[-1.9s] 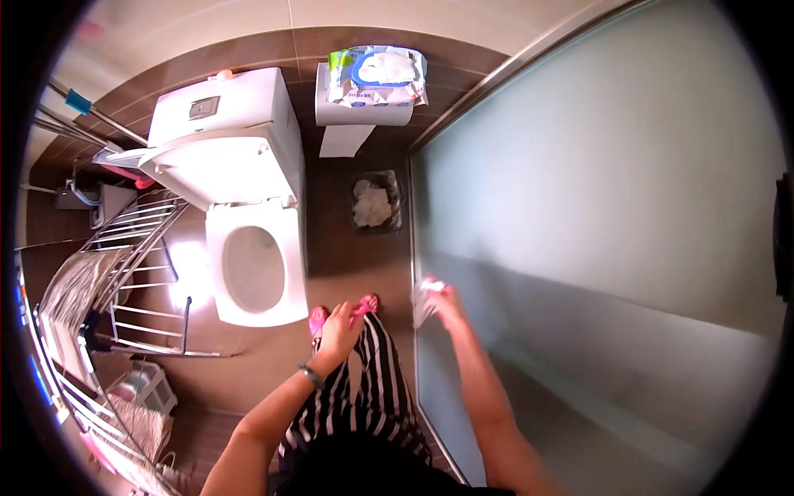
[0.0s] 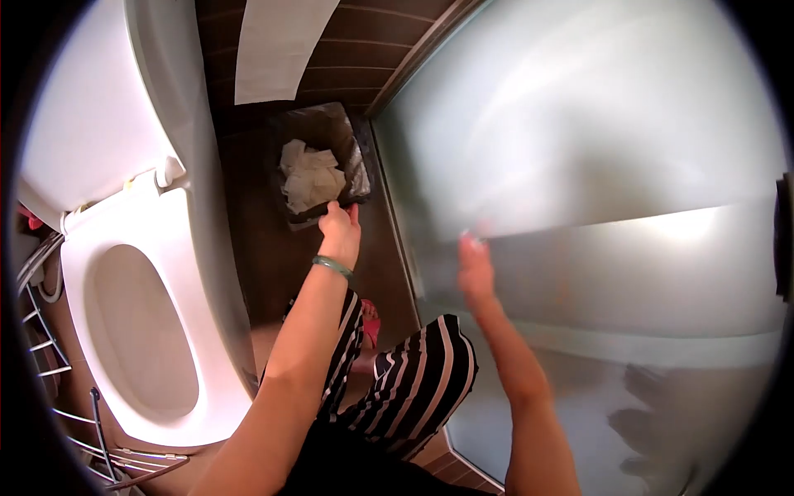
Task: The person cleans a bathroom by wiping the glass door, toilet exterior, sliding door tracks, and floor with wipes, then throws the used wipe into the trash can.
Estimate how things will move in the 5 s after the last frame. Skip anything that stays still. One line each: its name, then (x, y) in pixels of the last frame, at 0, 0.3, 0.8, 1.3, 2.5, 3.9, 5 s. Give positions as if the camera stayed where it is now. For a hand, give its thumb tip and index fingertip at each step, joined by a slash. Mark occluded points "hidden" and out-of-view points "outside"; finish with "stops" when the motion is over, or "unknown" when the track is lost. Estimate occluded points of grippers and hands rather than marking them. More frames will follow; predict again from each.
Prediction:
white wet wipe: (469, 236) (526, 143) (425, 106) outside (387, 147) (370, 133) (404, 295)
trash can with black liner: (319, 165) (285, 159) stops
left hand: (333, 200)/(333, 201) (329, 196)/(330, 205) (336, 250)/(338, 239) (354, 259)/(362, 250) (344, 253)/(351, 244) (333, 246)/(338, 240) (350, 267)/(356, 261)
right hand: (463, 258)/(466, 236) (519, 178)/(517, 151) (426, 118)/(421, 103) (503, 2)/outside (391, 163)/(386, 149) (361, 142)/(367, 133) (402, 304)/(408, 289)

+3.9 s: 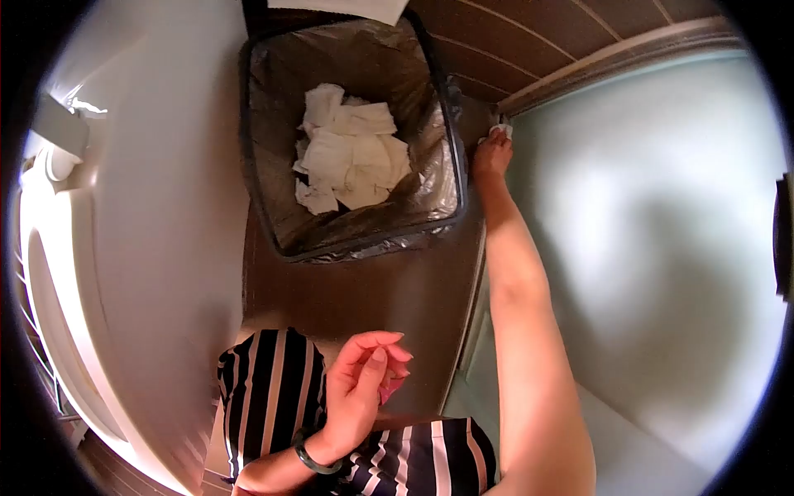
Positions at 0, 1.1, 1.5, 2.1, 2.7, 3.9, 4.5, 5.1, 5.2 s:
white wet wipe: (501, 131) (448, 359) (421, 393) (417, 421) (411, 413) (518, 143) (468, 333) (423, 357) (419, 352)
left hand: (382, 352)/(395, 341) (393, 414)/(408, 401) (354, 435)/(378, 428) (403, 414)/(407, 408) (398, 461)/(415, 446) (396, 454)/(421, 439) (344, 490)/(365, 491) (313, 485)/(331, 488) (318, 485)/(335, 488)
right hand: (484, 138)/(496, 129) (439, 368)/(455, 356) (425, 405)/(433, 395) (427, 422)/(426, 394) (418, 420)/(418, 398) (510, 153)/(509, 156) (459, 341)/(457, 341) (430, 363)/(431, 350) (422, 362)/(425, 347)

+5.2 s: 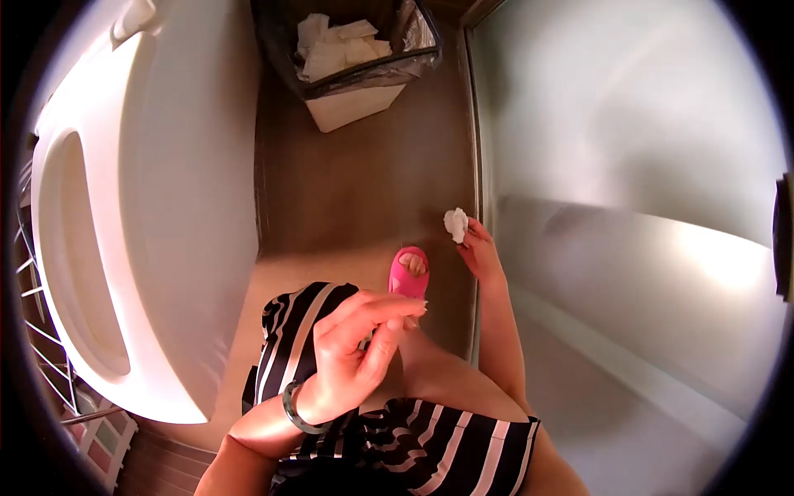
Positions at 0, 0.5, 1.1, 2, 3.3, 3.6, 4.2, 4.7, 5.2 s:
white wet wipe: (455, 224) (499, 247) (467, 276) (485, 237) (453, 14) (455, 34) (477, 205) (465, 245) (433, 260)
left hand: (395, 315)/(414, 304) (411, 295)/(427, 291) (406, 301)/(422, 292) (428, 282)/(434, 279) (418, 160)/(424, 154) (418, 167)/(426, 156) (422, 258)/(435, 254) (402, 288)/(415, 283) (397, 257)/(400, 235)
right hand: (462, 232)/(459, 218) (502, 254)/(501, 254) (476, 280)/(476, 275) (482, 241)/(484, 240) (443, 31)/(443, 27) (451, 43)/(453, 44) (471, 220)/(474, 218) (471, 251)/(471, 241) (446, 261)/(427, 253)

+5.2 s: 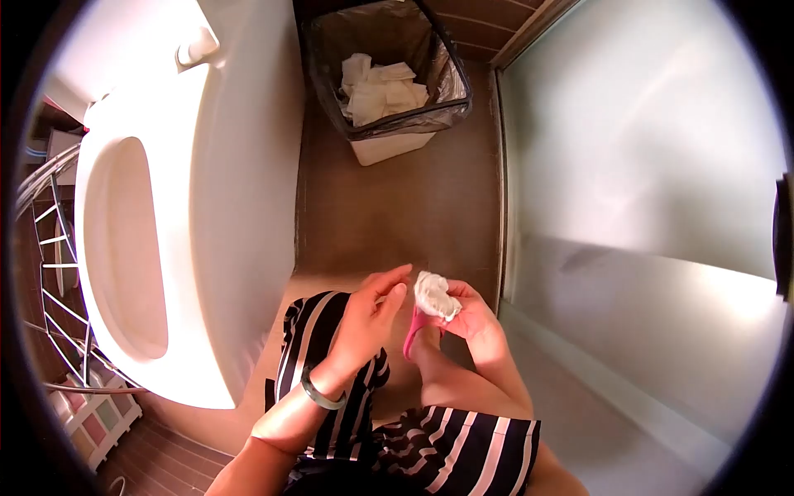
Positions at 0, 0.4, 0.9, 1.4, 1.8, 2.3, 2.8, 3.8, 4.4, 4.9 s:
white wet wipe: (435, 296) (428, 273) (429, 237) (354, 212) (292, 186) (286, 194) (258, 134) (266, 245) (270, 258) (289, 219)
left hand: (398, 289)/(404, 268) (418, 325)/(434, 297) (434, 308)/(435, 285) (377, 326)/(399, 315) (364, 340)/(376, 335) (329, 316)/(337, 307) (332, 312)/(344, 303) (349, 328)/(361, 323) (353, 329)/(364, 324) (363, 320)/(374, 317)
right hand: (448, 298)/(431, 288) (439, 268)/(423, 259) (434, 239)/(432, 228) (358, 210)/(357, 199) (288, 181)/(292, 176) (283, 196)/(284, 190) (266, 118)/(264, 106) (279, 238)/(276, 232) (272, 261)/(273, 249) (290, 230)/(287, 219)

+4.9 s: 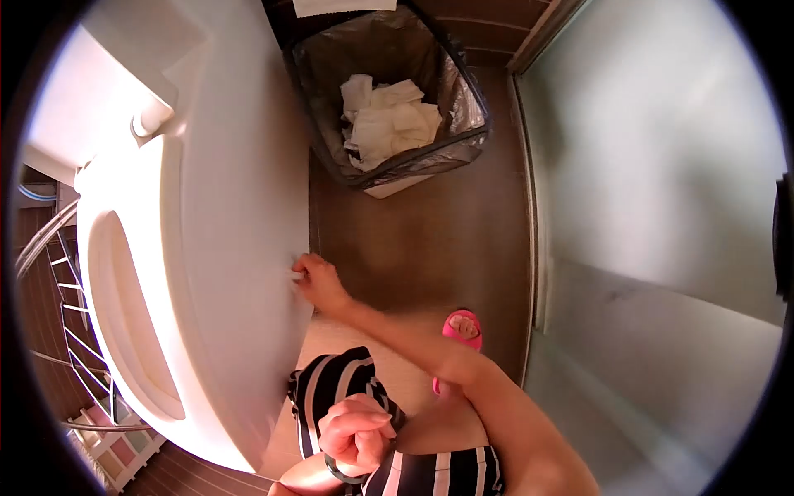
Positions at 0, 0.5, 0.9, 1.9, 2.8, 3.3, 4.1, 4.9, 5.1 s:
white wet wipe: (296, 273) (417, 267) (480, 302) (541, 251) (556, 235) (544, 182) (576, 178) (487, 46) (483, 61)
trash can with black liner: (390, 103) (390, 103) (390, 103) (390, 103) (390, 103) (390, 103) (431, 158) (429, 212) (428, 209)
left hand: (366, 418)/(377, 417) (416, 429)/(428, 430) (413, 418)/(427, 421) (429, 421)/(438, 419) (439, 415)/(455, 412) (414, 321)/(382, 275) (393, 261)/(365, 226) (371, 305)/(348, 269) (369, 302)/(346, 267)
right hand: (299, 283)/(294, 273) (422, 266)/(419, 254) (486, 298)/(483, 291) (541, 258)/(541, 257) (563, 237)/(562, 234) (549, 184)/(549, 180) (581, 185)/(583, 165) (498, 59)/(491, 52) (492, 69)/(486, 63)

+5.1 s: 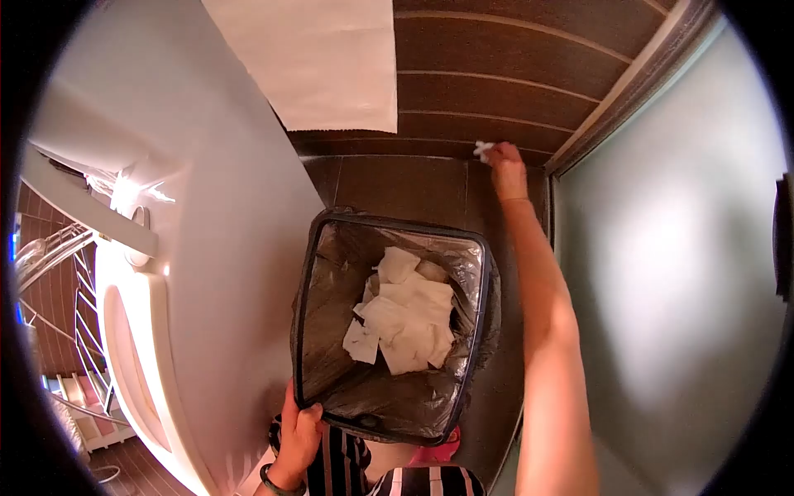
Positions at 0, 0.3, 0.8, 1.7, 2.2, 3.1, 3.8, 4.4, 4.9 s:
white wet wipe: (483, 151) (484, 144) (443, 121) (375, 188) (334, 152) (339, 177) (453, 149) (529, 283) (475, 423)
trash can with black liner: (392, 325) (392, 324) (388, 330) (379, 324) (367, 329) (378, 322) (380, 328) (359, 348) (366, 349)
left hand: (312, 407)/(304, 372) (315, 407)/(306, 372) (316, 417)/(305, 381) (318, 421)/(305, 392) (311, 428)/(297, 398) (316, 420)/(310, 401) (320, 432)/(304, 398) (318, 409)/(308, 372) (356, 448)/(352, 406)
right hand: (492, 159)/(486, 153) (499, 155)/(492, 147) (454, 130)/(448, 121) (388, 196)/(380, 192) (346, 158)/(337, 156) (341, 193)/(342, 195) (465, 157)/(458, 150) (523, 295)/(526, 289) (457, 428)/(474, 414)

